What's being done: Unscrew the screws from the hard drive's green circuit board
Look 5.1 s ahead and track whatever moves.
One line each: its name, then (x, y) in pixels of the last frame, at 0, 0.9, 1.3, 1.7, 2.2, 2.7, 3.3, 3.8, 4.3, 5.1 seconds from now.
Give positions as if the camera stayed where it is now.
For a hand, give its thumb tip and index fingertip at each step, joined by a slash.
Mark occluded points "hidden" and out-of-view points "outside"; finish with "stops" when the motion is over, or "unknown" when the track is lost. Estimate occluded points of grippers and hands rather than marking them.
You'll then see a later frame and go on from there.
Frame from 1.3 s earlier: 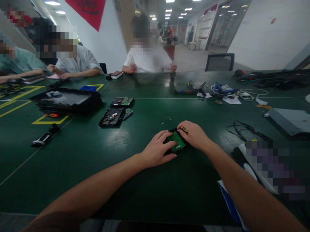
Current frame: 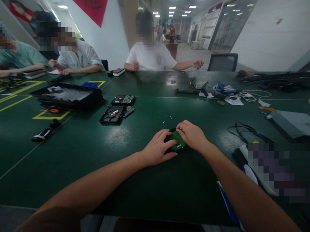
yellow and black screwdriver: hidden (181, 132) (181, 134) (182, 134) (183, 134) (183, 133) (188, 126) (207, 110) (202, 112) (197, 116)
left hand: (175, 154)/(178, 142) (175, 154)/(178, 139) (175, 154)/(178, 140) (175, 154)/(178, 139) (175, 154)/(178, 139) (175, 154)/(177, 139) (175, 154)/(178, 139) (172, 150)/(175, 137) (174, 150)/(173, 133) (173, 154)/(177, 136)
right hand: (178, 129)/(177, 130) (179, 131)/(176, 131) (177, 133)/(175, 132) (177, 133)/(174, 131) (178, 133)/(175, 131) (178, 133)/(175, 131) (184, 124)/(182, 120) (204, 112)/(210, 102) (200, 116)/(206, 101) (190, 118)/(201, 105)

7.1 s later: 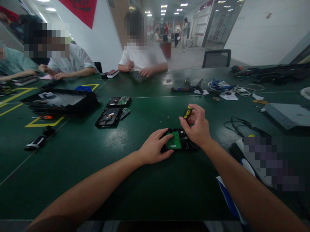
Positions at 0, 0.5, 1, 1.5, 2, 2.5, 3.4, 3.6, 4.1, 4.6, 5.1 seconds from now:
black hard drive with green circuit board: (180, 140) (180, 140) (180, 140) (180, 140) (180, 140) (180, 140) (180, 140) (180, 140) (181, 136) (180, 137) (178, 132)
left hand: (171, 152)/(174, 135) (172, 152)/(174, 135) (171, 152)/(174, 135) (171, 152)/(174, 135) (173, 150)/(173, 134) (174, 150)/(171, 131) (175, 153)/(172, 132) (176, 153)/(174, 132) (177, 148)/(175, 129) (174, 149)/(175, 128) (173, 144)/(173, 125)
right hand: (182, 119)/(189, 104) (183, 119)/(188, 104) (182, 121)/(184, 106) (183, 118)/(184, 105) (186, 117)/(186, 104) (185, 117)/(184, 105) (184, 119)/(183, 106) (185, 119)/(183, 105) (186, 118)/(185, 105) (186, 117)/(189, 103) (186, 117)/(191, 102)

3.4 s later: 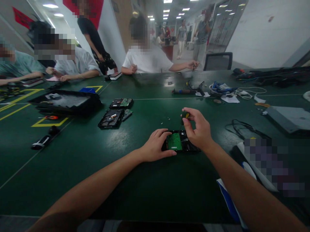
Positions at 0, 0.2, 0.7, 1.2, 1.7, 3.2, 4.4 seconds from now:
black hard drive with green circuit board: (181, 141) (181, 141) (182, 138) (181, 138) (179, 134) stops
left hand: (176, 154)/(173, 133) (177, 155)/(175, 133) (178, 150)/(175, 130) (175, 150)/(176, 130) (174, 145)/(174, 127) (174, 144)/(174, 127) (175, 143)/(174, 127)
right hand: (185, 121)/(184, 109) (186, 120)/(184, 108) (187, 119)/(186, 107) (186, 119)/(190, 105) (186, 119)/(191, 104) (183, 120)/(186, 106) (182, 117)/(188, 102)

